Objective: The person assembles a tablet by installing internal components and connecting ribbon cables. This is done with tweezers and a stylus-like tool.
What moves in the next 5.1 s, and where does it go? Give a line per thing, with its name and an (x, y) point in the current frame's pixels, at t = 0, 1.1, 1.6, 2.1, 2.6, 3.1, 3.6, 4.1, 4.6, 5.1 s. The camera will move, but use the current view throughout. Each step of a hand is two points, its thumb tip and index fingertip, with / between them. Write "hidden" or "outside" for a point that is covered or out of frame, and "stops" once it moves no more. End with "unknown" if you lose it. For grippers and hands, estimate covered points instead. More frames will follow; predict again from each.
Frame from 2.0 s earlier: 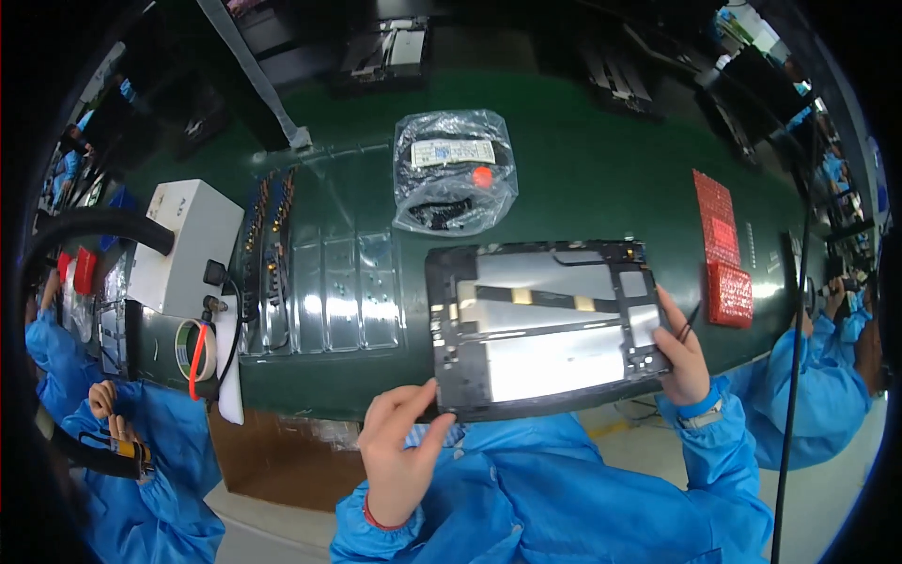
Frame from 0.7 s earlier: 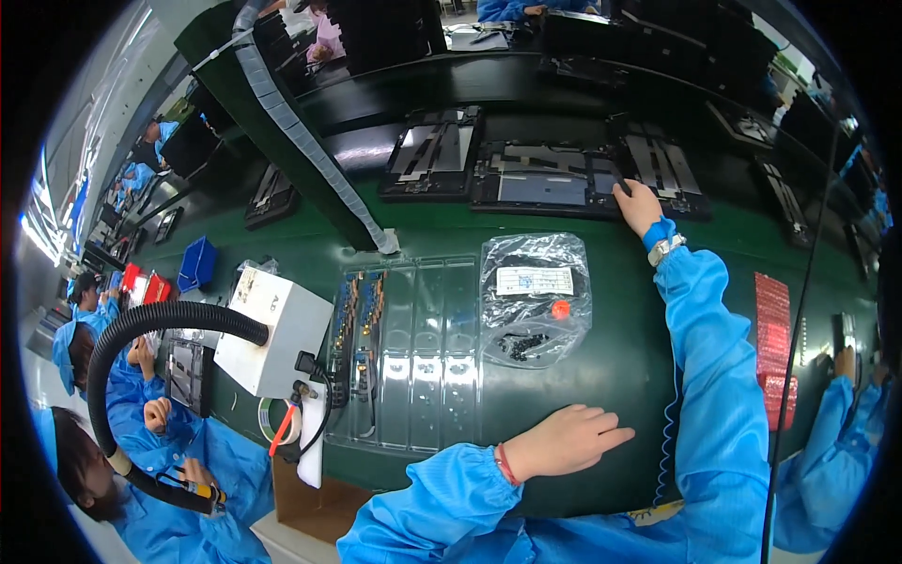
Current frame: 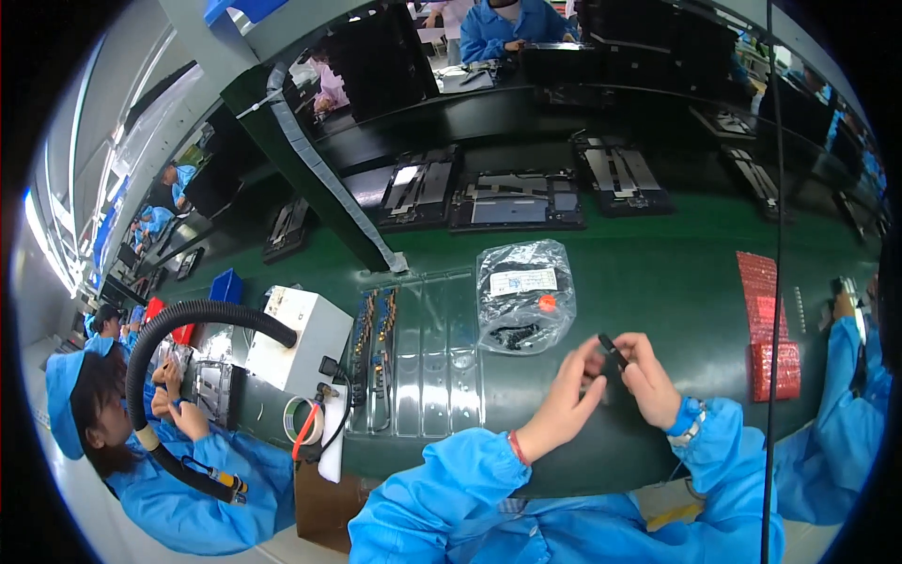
black tweezers: (613, 352) (593, 360) (590, 359) (600, 365) (594, 364) (593, 366) (596, 361) (603, 363) (622, 360) (696, 321)
left hand: (603, 383)/(603, 345) (594, 352)/(604, 328) (603, 357)/(619, 340) (614, 369)/(623, 337) (617, 372)/(626, 344) (609, 370)/(621, 345) (608, 370)/(619, 348) (608, 370)/(615, 350) (615, 373)/(620, 348) (623, 401)/(631, 369)
right hand: (618, 366)/(614, 344) (622, 380)/(623, 363) (621, 377)/(622, 360) (617, 384)/(625, 364) (626, 370)/(622, 356) (617, 382)/(617, 361) (627, 371)/(622, 355) (634, 369)/(633, 359) (639, 366)/(645, 325) (692, 313)/(684, 312)

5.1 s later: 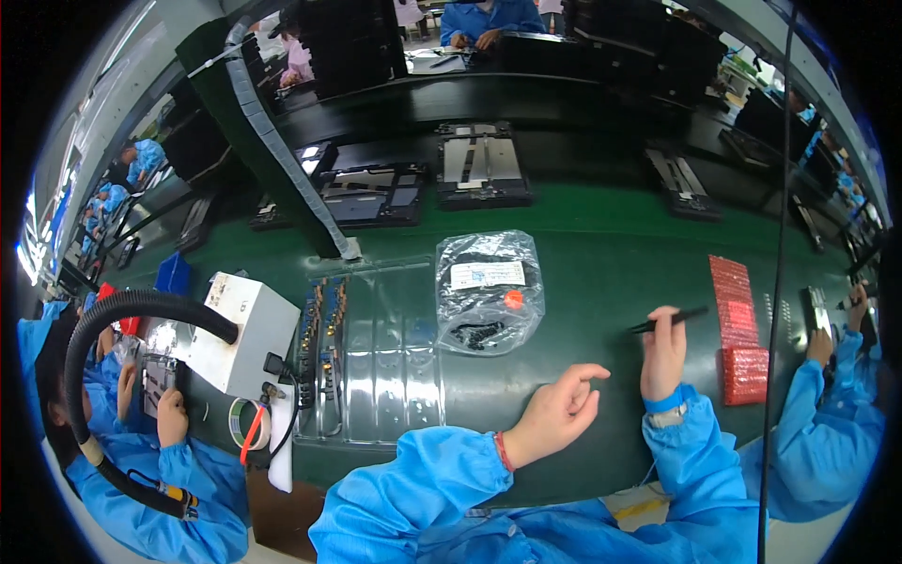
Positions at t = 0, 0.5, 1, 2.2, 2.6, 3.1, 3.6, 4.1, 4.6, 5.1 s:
tablet chassis with silver inner panel: (682, 180) (672, 174) (667, 188) (595, 383) (569, 424) (547, 424) stops
black tweezers: (668, 320) hidden hidden (659, 315) (671, 445) (654, 472) (609, 410) (546, 330) (541, 334) (627, 487)
left hand: (593, 403)/(602, 370) (588, 417)/(611, 384) (594, 409)/(610, 386) (544, 475)/(518, 437) (505, 514)/(477, 477) (465, 490)/(449, 463) (433, 359)/(438, 338) (461, 334)/(467, 316) (461, 335)/(468, 317) (330, 408)/(327, 392)
right hand: (664, 312)/(655, 311) (680, 205)/(678, 208) (663, 189)/(672, 217) (662, 324)/(663, 316) (659, 448)/(673, 407) (639, 467)/(651, 425) (637, 376)/(627, 377) (516, 345)/(510, 326) (519, 346)/(513, 331) (611, 496)/(602, 479)

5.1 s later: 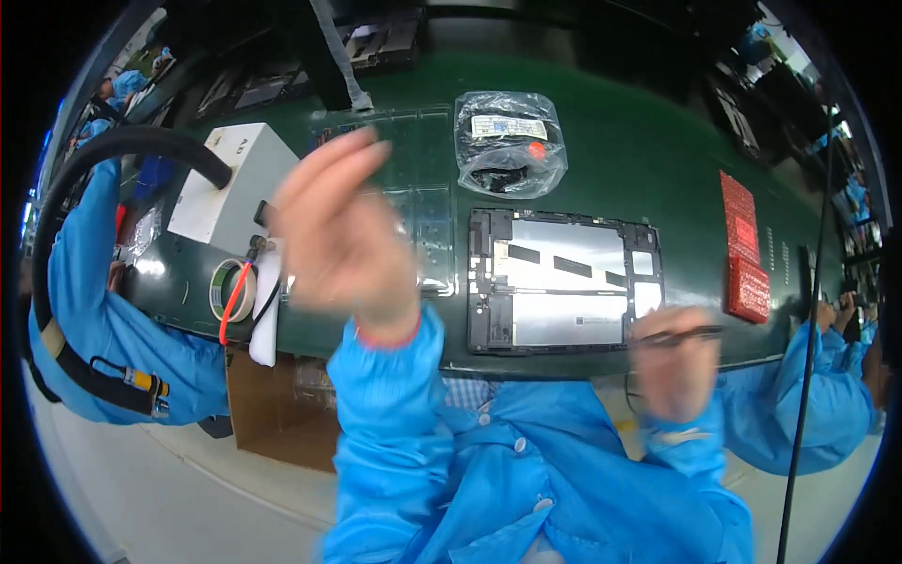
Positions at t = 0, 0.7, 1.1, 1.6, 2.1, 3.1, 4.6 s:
black tweezers: (676, 336) (225, 368) (233, 400) (655, 193) (628, 223) (632, 226) (649, 201)
left hand: (353, 202)/(355, 176) (209, 400)/(207, 381) (217, 411)/(217, 395) (557, 216)/(567, 190) (567, 237)/(573, 215) (561, 236)/(569, 202) (300, 183)/(297, 174)
right hand: (660, 345)/(650, 324) (205, 377)/(205, 381) (223, 401)/(224, 405) (625, 202)/(618, 195) (598, 227)/(594, 217) (603, 229)/(598, 216) (626, 192)/(618, 190)

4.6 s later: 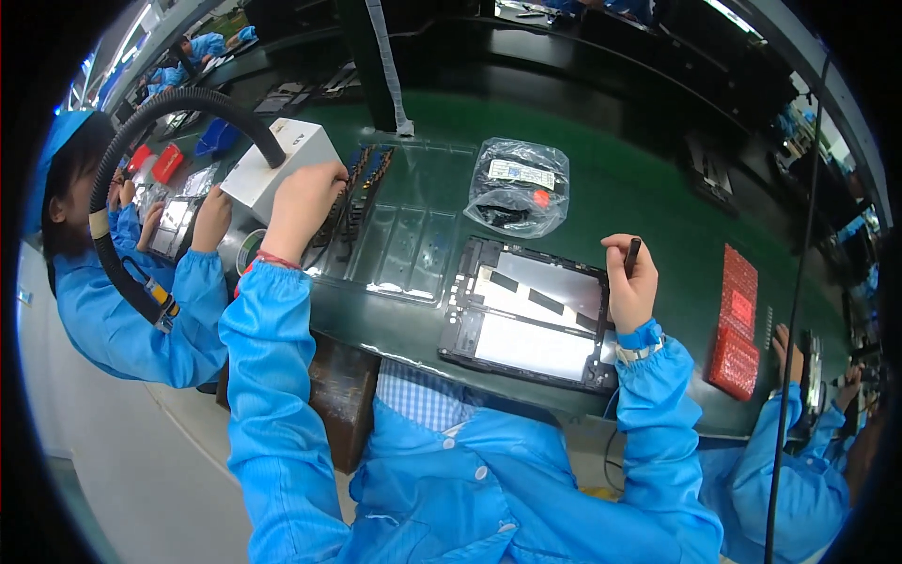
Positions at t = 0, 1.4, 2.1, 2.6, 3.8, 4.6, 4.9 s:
black tweezers: (631, 257) (617, 292) (598, 307) (584, 311) (579, 312) (599, 307) (604, 304)
tan adhesive backing strip: hidden hidden (599, 251) (595, 252) (589, 249) (546, 228) (534, 202)
left hand: (339, 184)/(338, 176) (576, 277)/(581, 263) (573, 265)/(579, 252) (565, 263)/(575, 254) (561, 269)/(570, 261) (533, 217)/(537, 213) (520, 201)/(522, 205)
right hand: (611, 246)/(604, 243) (582, 283)/(574, 274) (584, 281)/(585, 264) (580, 282)/(579, 264) (573, 285)/(573, 268) (575, 290)/(572, 270) unknown

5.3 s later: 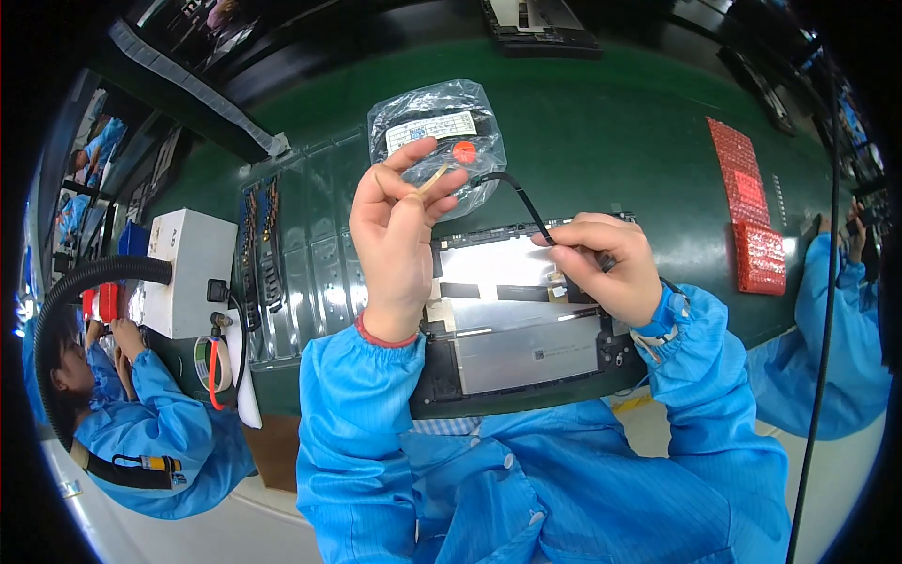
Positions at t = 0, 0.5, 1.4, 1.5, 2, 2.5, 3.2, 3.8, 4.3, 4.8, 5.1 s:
black tweezers: (603, 259) (606, 260) (600, 260) (595, 259) (586, 281) (616, 256) (632, 248) (619, 277) (644, 255) (637, 248) (656, 219)
black ribbon cable: (530, 206) (532, 206) (527, 204) (524, 205) (532, 225) (587, 253) (581, 273) (566, 284) (584, 270) (582, 271) (593, 267)
left hand: (413, 187)/(412, 191) (413, 189)/(411, 197) (333, 438)/(332, 441) (307, 437)/(304, 434) (503, 205)/(486, 135) (523, 258)/(537, 238) (538, 254)/(537, 241) (529, 248)/(528, 235) (345, 171)/(339, 165) (288, 209)/(288, 205) (250, 160)/(249, 148)
right hand: (554, 254)/(537, 235) (554, 256)/(541, 235) (555, 255)/(540, 236) (548, 257)/(535, 233) (545, 282)/(534, 260) (578, 272)/(560, 239) (562, 245)/(564, 233) (555, 263)/(551, 244) (577, 239)/(574, 229) (574, 235)/(572, 225) (586, 206)/(584, 199)

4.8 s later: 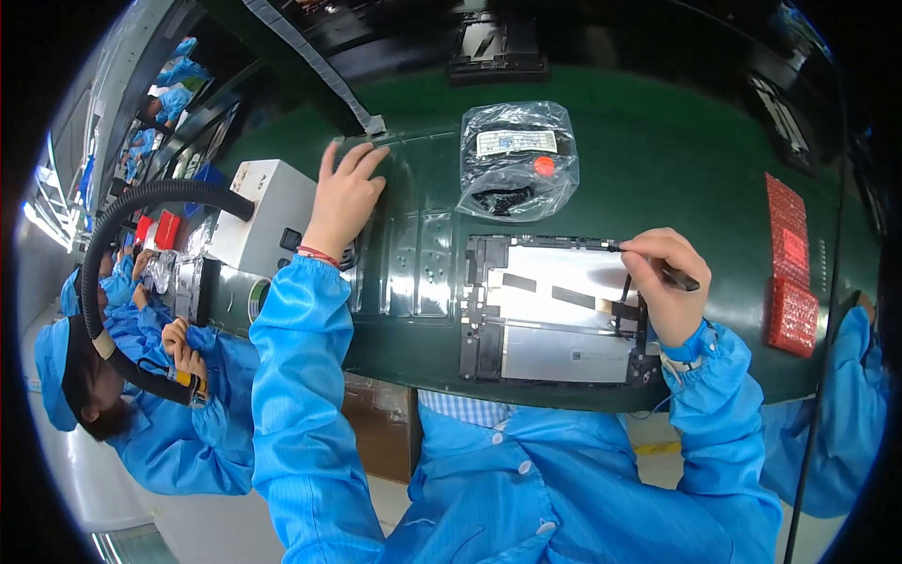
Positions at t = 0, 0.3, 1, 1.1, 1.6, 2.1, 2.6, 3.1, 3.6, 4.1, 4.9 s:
black tweezers: (676, 276) (697, 254) (699, 248) (698, 248) (696, 248) (694, 252) (711, 234) (591, 291) (594, 297) (594, 292) (736, 260)
black ribbon cable: (626, 288) (636, 288) (628, 284) (627, 284) (629, 283) (626, 284) (670, 197) (581, 245) (590, 256) (599, 267) (632, 262)
left hand: (374, 186)/(374, 182) (352, 134)/(353, 123) (358, 137)/(372, 131) (358, 138)/(371, 132) (362, 152)/(358, 152) (359, 168)/(362, 164) (570, 185)/(581, 167) (549, 219)/(580, 199) (559, 223)/(581, 207) (568, 238)/(599, 209) (537, 261)/(581, 240)
right hand: (625, 256)/(623, 246) (639, 233)/(638, 226) (645, 228)/(643, 220) (643, 226)/(642, 220) (642, 228)/(640, 223) (639, 230)/(638, 224) (673, 205)/(670, 194) (605, 263)/(594, 245) (612, 266)/(596, 244) (591, 270)/(587, 246) (695, 254)/(694, 237)

